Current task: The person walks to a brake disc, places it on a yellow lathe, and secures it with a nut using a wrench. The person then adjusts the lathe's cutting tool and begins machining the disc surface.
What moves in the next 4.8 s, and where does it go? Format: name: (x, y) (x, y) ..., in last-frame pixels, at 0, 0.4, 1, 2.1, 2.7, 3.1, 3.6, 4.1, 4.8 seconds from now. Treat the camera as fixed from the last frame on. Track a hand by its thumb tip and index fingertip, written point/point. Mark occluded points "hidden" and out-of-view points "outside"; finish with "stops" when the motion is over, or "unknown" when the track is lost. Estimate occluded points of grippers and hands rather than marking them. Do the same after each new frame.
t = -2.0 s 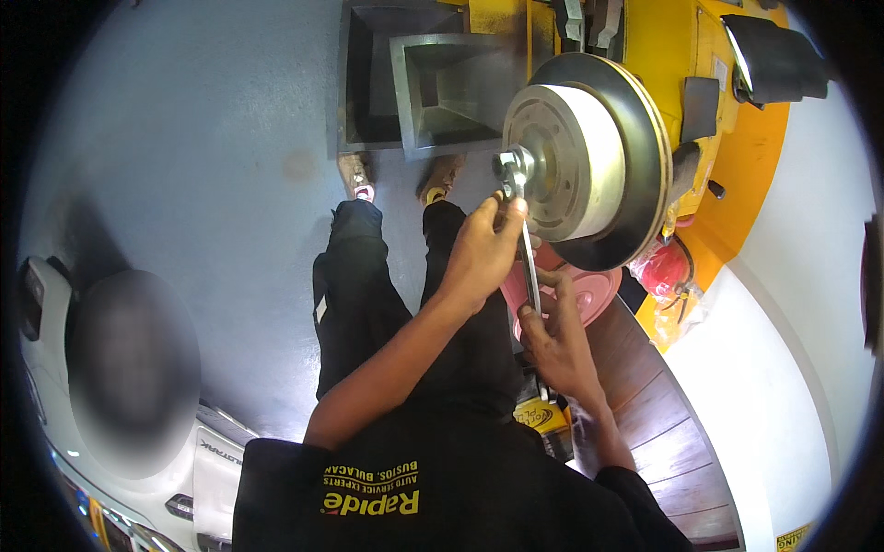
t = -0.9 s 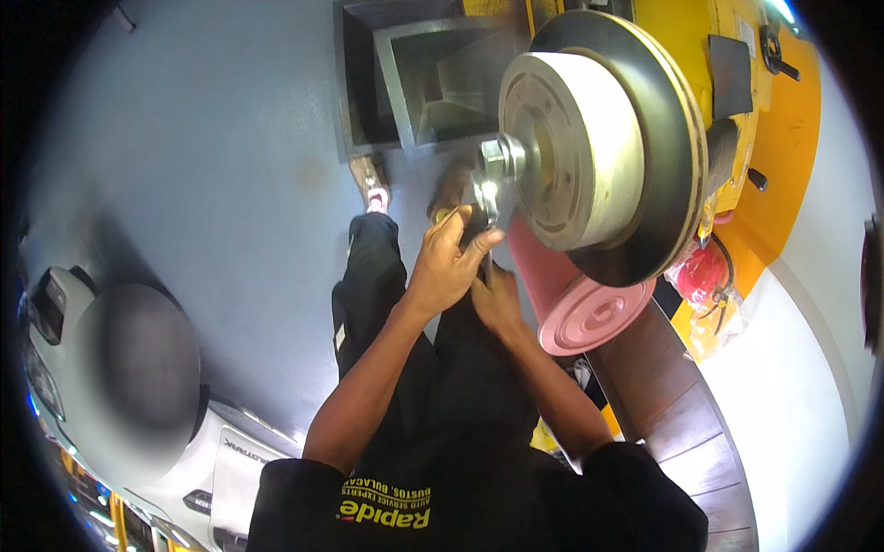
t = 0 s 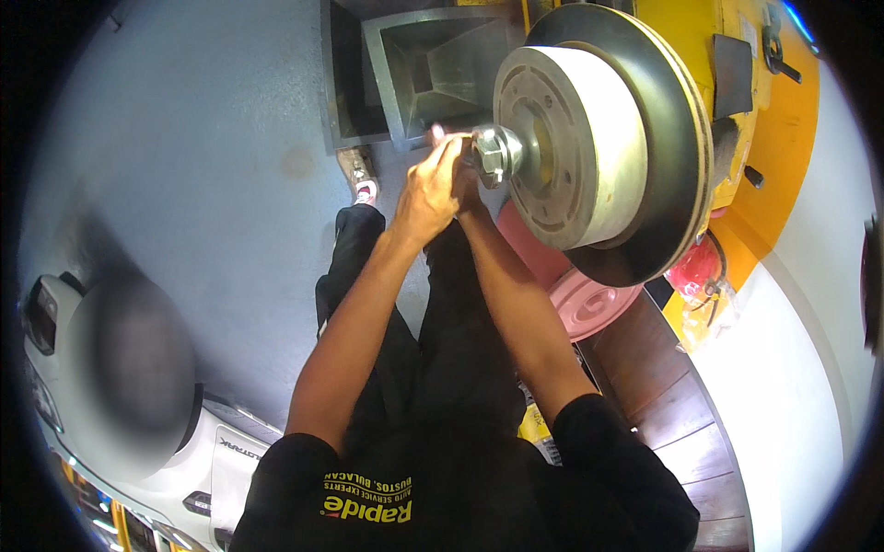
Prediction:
large silver open-end wrench: (470, 155) (482, 246) (483, 212) (522, 276) (496, 232) (475, 218) (532, 279) (496, 195) (539, 280)
left hand: (470, 173)/(463, 141) (485, 242)/(467, 233) (483, 207)/(469, 196) (517, 218)/(509, 255) (497, 217)/(476, 216) (478, 220)/(468, 206) (516, 210)/(519, 243) (486, 206)/(473, 191) (526, 226)/(523, 258)
right hand: (436, 159)/(433, 141) (461, 283)/(463, 280) (458, 238)/(464, 233) (516, 338)/(528, 368) (483, 255)/(486, 251) (463, 250)/(469, 238) (518, 340)/(521, 352) (467, 243)/(472, 223) (529, 341)/(538, 358)

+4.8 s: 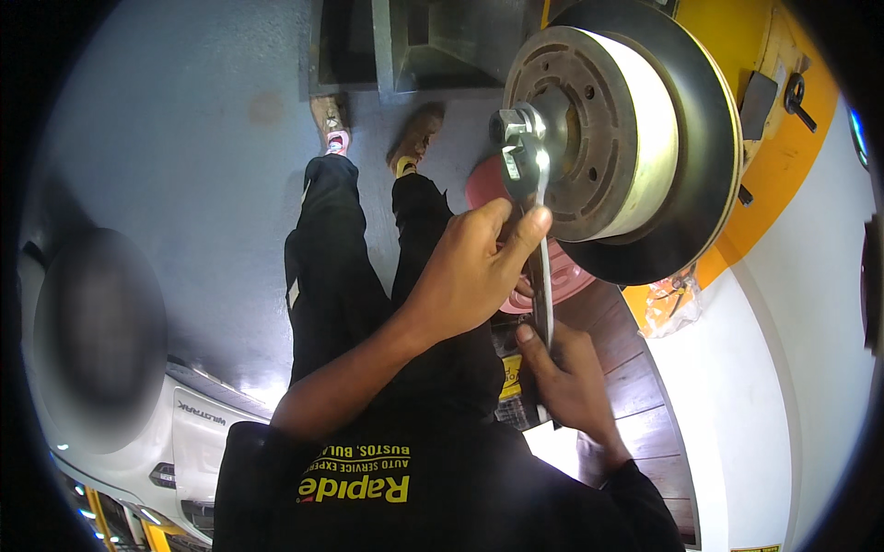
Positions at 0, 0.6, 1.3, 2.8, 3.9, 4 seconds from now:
large silver open-end wrench: (541, 269) (544, 265) (492, 142) (510, 232) (491, 194) (488, 188)
steel hex arbor nut: (511, 127) (518, 129) (529, 130) (526, 131) (506, 125) (503, 122)
left hand: (545, 216)/(528, 243) (548, 199)/(538, 229) (481, 162)/(474, 128) (514, 234)/(491, 224) (517, 189)/(494, 205) (511, 181)/(491, 207)
right hand: (521, 327)/(523, 343) (518, 333)/(507, 347) (442, 155)/(458, 132) (475, 285)/(481, 276) (447, 259)/(455, 258) (447, 257)/(453, 255)

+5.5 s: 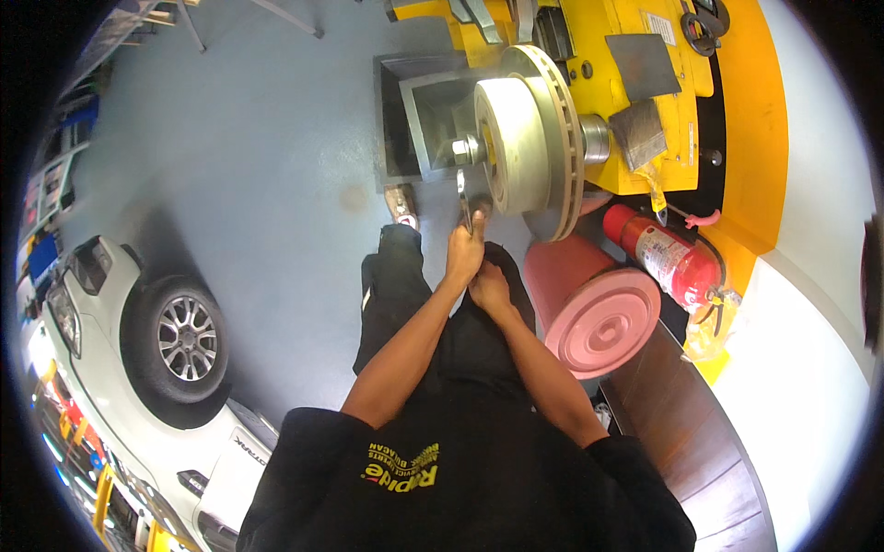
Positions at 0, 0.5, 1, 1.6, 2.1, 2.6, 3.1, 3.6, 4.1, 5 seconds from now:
large silver open-end wrench: (467, 221) (478, 196) (472, 209) (453, 213) (443, 213) (465, 206) (477, 214) (470, 217) (483, 235) (467, 203)
steel hex arbor nut: (463, 149) (473, 144) (464, 152) (444, 160) (433, 170) (460, 150) stops
left hand: (478, 210)/(474, 239) (485, 192)/(486, 216) (477, 207)/(477, 227) (463, 203)/(463, 227) (461, 196)/(464, 221) (469, 196)/(473, 220) (484, 217)/(489, 244) (482, 210)/(488, 241) (511, 227)/(502, 249) (478, 205)/(476, 221)
right hand: (467, 272)/(471, 264) (476, 272)/(477, 275) (467, 273)/(475, 274) (457, 269)/(461, 272) (449, 258)/(454, 261) (459, 245)/(461, 248) (472, 293)/(486, 290) (473, 283)/(488, 284) (492, 306)/(500, 292) (469, 259)/(480, 258)

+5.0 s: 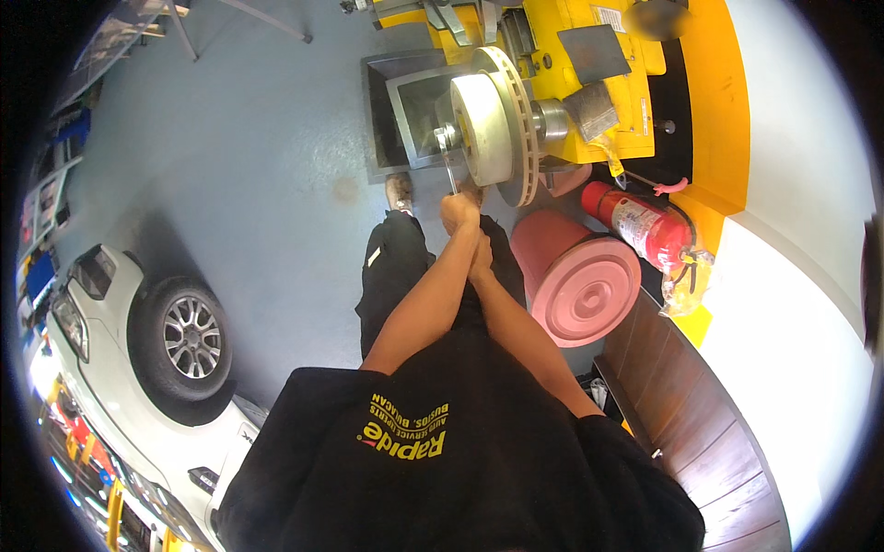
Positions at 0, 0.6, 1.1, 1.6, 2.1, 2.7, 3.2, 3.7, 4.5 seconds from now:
large silver open-end wrench: (453, 185) (451, 187) (453, 182) (450, 227) (459, 191) (447, 179) (454, 187) (448, 191) (443, 193)
left hand: (462, 185)/(461, 200) (457, 184)/(460, 199) (456, 172)/(461, 192) (460, 217)/(465, 229) (466, 189)/(468, 205) (457, 180)/(459, 194) (461, 187)/(458, 206) (452, 190)/(451, 212) (457, 186)/(446, 205)
right hand: (457, 234)/(467, 234) (454, 240)/(459, 246) (453, 224)/(456, 230) (453, 279)/(460, 278) (459, 256)/(455, 259) (451, 242)/(458, 238) (455, 240)/(462, 244) (455, 245)/(459, 252) (447, 246)/(453, 251)

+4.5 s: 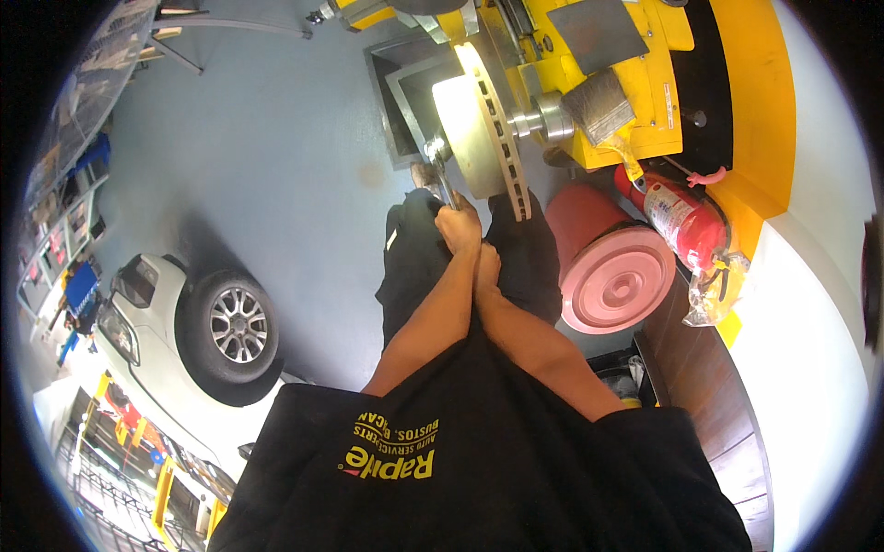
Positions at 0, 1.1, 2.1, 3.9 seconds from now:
large silver open-end wrench: (449, 195) (452, 194) (525, 290) (643, 54)
left hand: (462, 187)/(455, 204) (458, 183)/(464, 206) (497, 307)/(504, 289) (218, 51)/(230, 52)
right hand: (460, 245)/(468, 248) (462, 244)/(470, 245) (558, 310)/(563, 303) outside

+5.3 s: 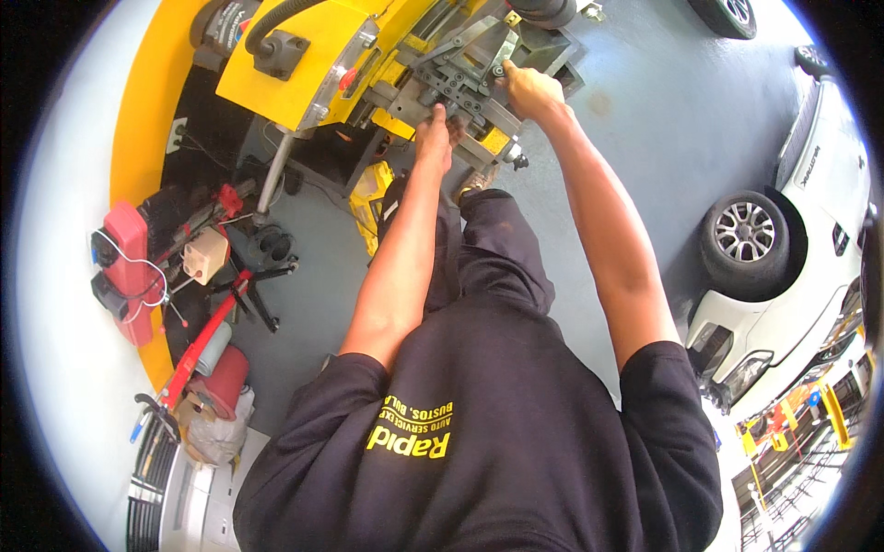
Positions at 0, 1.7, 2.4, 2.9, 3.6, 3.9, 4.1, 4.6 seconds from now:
left hand: (440, 103)/(451, 111) (440, 106)/(447, 111) (441, 108)/(441, 108) (449, 111)/(450, 112) (456, 113)/(448, 112) (448, 110)/(445, 111) (452, 114)/(449, 110) (442, 108)/(445, 112)
right hand: (498, 81)/(509, 74) (504, 82)/(510, 68) (500, 78)/(508, 65) (519, 88)/(516, 73) (506, 82)/(514, 74) (504, 81)/(515, 71) (502, 80)/(517, 72) (491, 82)/(508, 80)

